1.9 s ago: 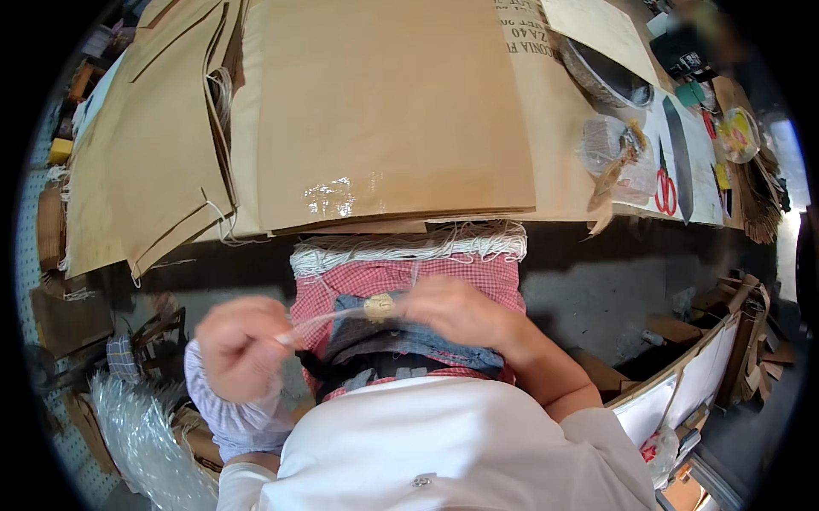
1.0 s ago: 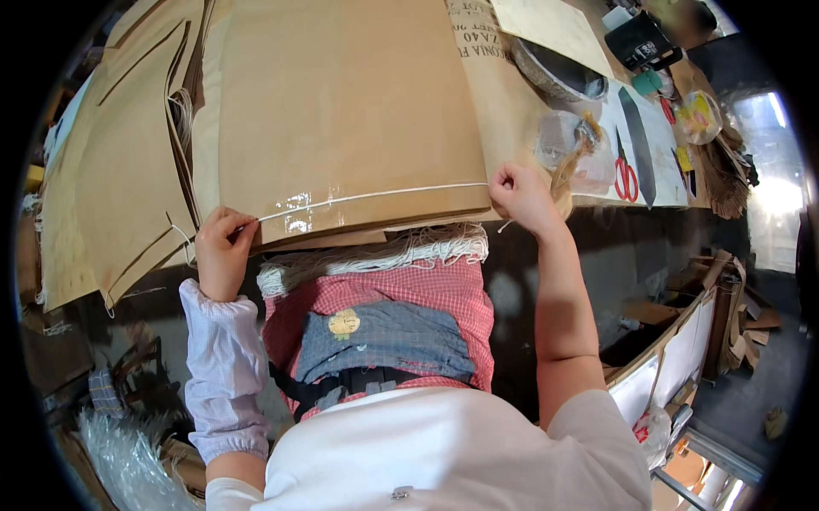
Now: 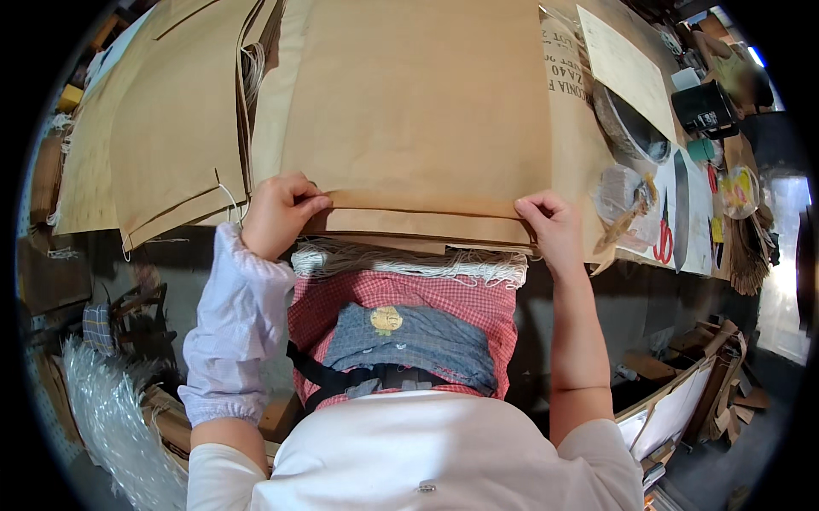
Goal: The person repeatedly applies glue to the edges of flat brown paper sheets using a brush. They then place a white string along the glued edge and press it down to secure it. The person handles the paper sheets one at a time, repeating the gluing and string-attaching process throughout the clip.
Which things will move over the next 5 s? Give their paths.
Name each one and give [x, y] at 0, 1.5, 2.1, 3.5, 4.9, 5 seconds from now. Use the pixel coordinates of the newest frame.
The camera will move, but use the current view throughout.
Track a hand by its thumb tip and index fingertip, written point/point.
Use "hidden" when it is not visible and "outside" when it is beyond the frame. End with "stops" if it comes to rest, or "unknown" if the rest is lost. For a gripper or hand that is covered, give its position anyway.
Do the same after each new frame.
wooden-handled glue brush: [624, 220] [624, 220] [624, 220] [671, 139] [490, 203] [526, 209]
flat brown paper bag: [420, 89] [315, 51] [197, 99] [182, 101] stops
white string: hidden [445, 233] [227, 200] stops
left hand: [323, 204]/[318, 193] [194, 231]/[201, 246] [122, 210]/[113, 209] [340, 269]/[345, 253] [315, 261]/[316, 254] [317, 262]/[315, 252]
right hand: [517, 207]/[521, 211] [471, 200]/[473, 173] [297, 309]/[288, 286] [661, 129]/[663, 149] [476, 197]/[483, 198] [514, 203]/[522, 206]

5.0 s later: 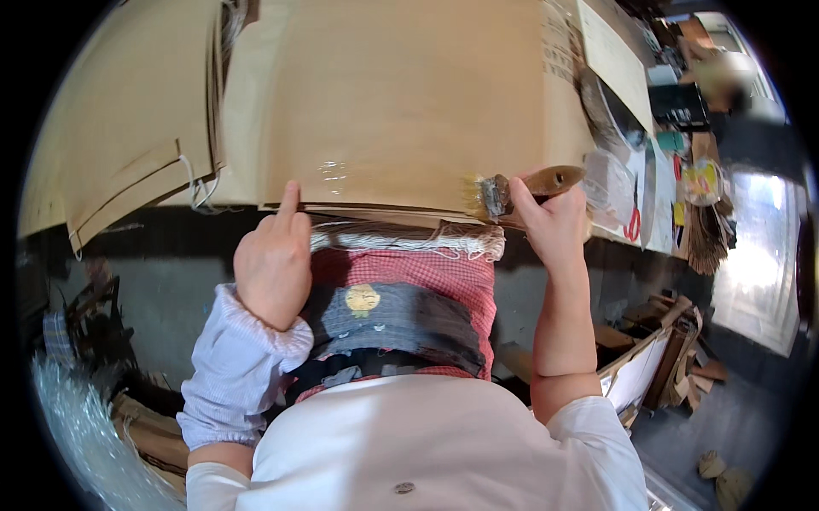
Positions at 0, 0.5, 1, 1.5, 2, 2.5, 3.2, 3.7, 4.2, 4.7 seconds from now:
wooden-handled glue brush: [530, 188] [645, 187] [609, 197] stops
flat brown paper bag: [409, 83] [409, 83] [409, 83] [409, 83] [417, 66] [412, 62] [429, 67] [436, 27] [126, 50] [140, 79]
white string: hidden hidden [399, 336] [427, 179] [437, 183] [567, 216] [572, 216] [547, 237] [226, 157] [189, 183]
left hand: [296, 241]/[295, 231] [294, 233]/[289, 233] [249, 345]/[235, 339] [289, 176]/[287, 170] [299, 196]/[320, 174] [304, 163]/[293, 163] [320, 198]/[277, 137] [289, 189]/[286, 189] [51, 228]/[59, 231] [253, 223]/[245, 206]
right hand: [515, 181]/[521, 184] [646, 184]/[647, 178] [460, 327]/[450, 323] [513, 199]/[517, 194] [511, 198]/[533, 194] [500, 176]/[507, 177] [514, 191]/[551, 176] [548, 217]/[551, 193] [236, 126]/[226, 102] [435, 224]/[439, 210]

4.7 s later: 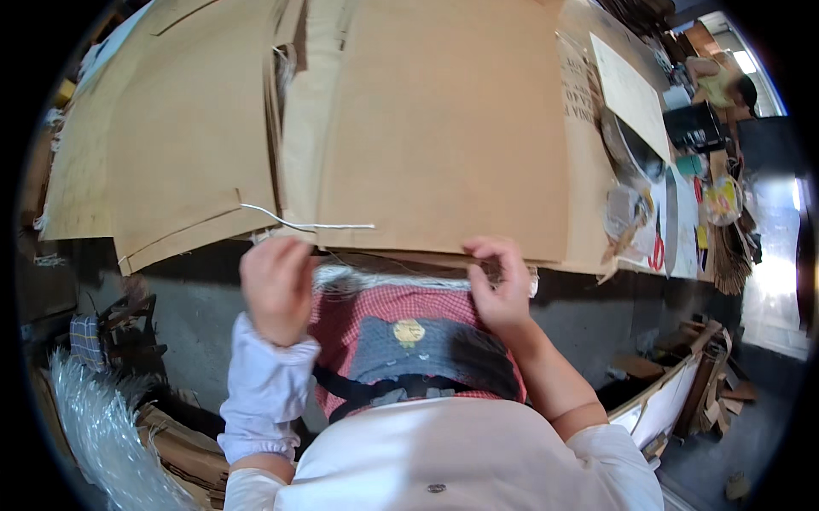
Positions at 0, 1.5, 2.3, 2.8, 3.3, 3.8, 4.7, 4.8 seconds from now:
wooden-handled glue brush: [630, 233] [505, 219] [561, 215] [583, 228] [653, 216] [639, 226] stops
white string: hidden hidden hidden hidden hidden [496, 368] [489, 218] [491, 219]
left hand: [310, 259]/[305, 244] [365, 281]/[363, 278] [370, 266]/[368, 255] [362, 262]/[364, 257] [370, 265]/[369, 262] [306, 383]/[298, 376] [317, 207]/[316, 189] [336, 222]/[343, 201]
right hand: [473, 266]/[477, 253] [507, 200]/[504, 201] [555, 199]/[562, 212] [576, 205]/[568, 224] [651, 220]/[652, 209] [517, 352]/[509, 345] [553, 238]/[559, 235] [551, 238]/[559, 231]

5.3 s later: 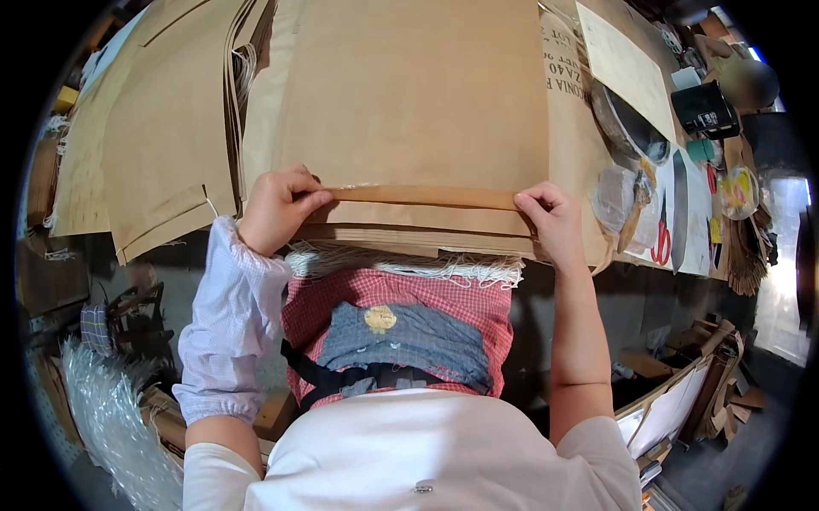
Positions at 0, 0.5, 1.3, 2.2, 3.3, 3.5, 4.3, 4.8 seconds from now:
wooden-handled glue brush: [636, 207] [636, 207] [636, 207] [636, 207] [672, 142] [674, 143] [358, 205] [450, 198]
flat brown paper bag: [416, 87] [416, 98] [424, 68] [173, 124] [181, 99] stops
white string: [497, 213] [550, 227] [307, 236] [227, 213] stops
left hand: [326, 202]/[323, 187] [390, 239]/[373, 172] [302, 212]/[304, 215] [164, 227]/[154, 224] [338, 284]/[338, 271] [338, 262]/[340, 257] [315, 271]/[312, 261] [314, 260]/[314, 249]
right hand: [516, 203]/[519, 202] [417, 226]/[439, 174] [554, 234]/[553, 212] [436, 282]/[429, 266] [674, 127]/[671, 146] [668, 127]/[671, 146] [377, 212]/[374, 196] [457, 197]/[463, 199]

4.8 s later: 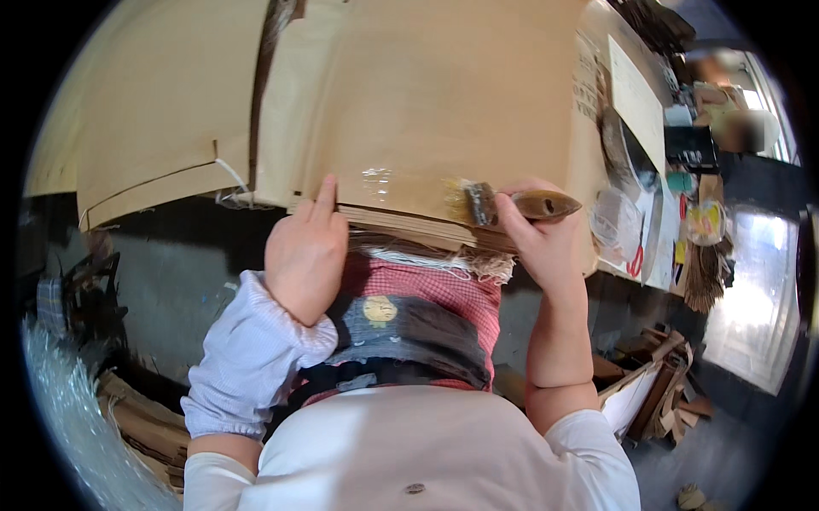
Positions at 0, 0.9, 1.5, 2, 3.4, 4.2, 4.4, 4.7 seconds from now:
wooden-handled glue brush: [514, 204] [625, 238] [622, 244] stops
flat brown paper bag: [448, 89] [448, 89] [448, 89] [459, 85] [462, 79] [182, 23] [172, 55] [178, 62]
white string: hidden [431, 293] [493, 202] [478, 202] [560, 219] [256, 123] [237, 155] [241, 187]
left hand: [323, 243]/[326, 231] [339, 305]/[335, 303] [336, 173]/[336, 166] [332, 176]/[346, 165] [328, 175]/[313, 126] [69, 196]/[76, 196] [79, 202]/[80, 203] [175, 228]/[172, 227]
right hand: [501, 200]/[503, 203] [611, 253]/[614, 233] [558, 233]/[555, 231] [530, 232]/[545, 229] [547, 214]/[561, 201] [269, 130]/[269, 112] [248, 171]/[254, 148] [546, 255]/[539, 240]

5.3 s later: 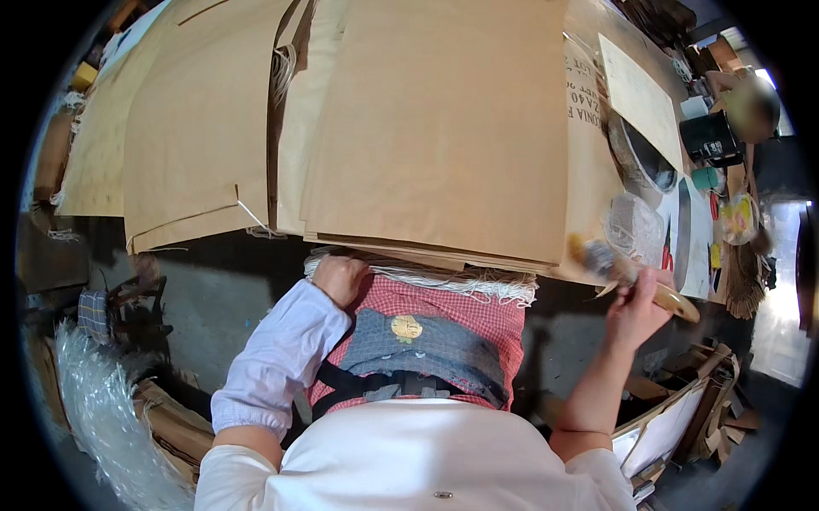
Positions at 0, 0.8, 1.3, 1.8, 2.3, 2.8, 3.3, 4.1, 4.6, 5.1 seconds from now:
wooden-handled glue brush: [630, 275] [537, 230] [530, 249] [655, 247] [634, 233] stops
flat brown paper bag: [445, 115] [445, 115] [445, 115] [445, 115] [445, 115] [445, 115] [455, 118] [448, 111] [453, 118] [448, 89]
white string: hidden hidden hidden hidden [384, 344] [465, 218] [460, 221] [523, 232] [559, 238] [551, 255]
left hand: [365, 273]/[363, 269] [353, 259]/[348, 254] [342, 259]/[342, 255] [339, 254]/[334, 259] [356, 353]/[349, 352] [344, 207]/[343, 204] [336, 216]/[341, 208] [345, 199]/[342, 185] [360, 227]/[330, 179] [308, 221]/[307, 231]
right hand: [647, 266]/[645, 275] [527, 214]/[533, 224] [490, 225]/[496, 232] [642, 234]/[650, 227] [456, 339]/[449, 317] [556, 239]/[556, 240] [539, 251]/[558, 250] [538, 223]/[548, 206] [537, 236]/[575, 216] [553, 246]/[551, 229]

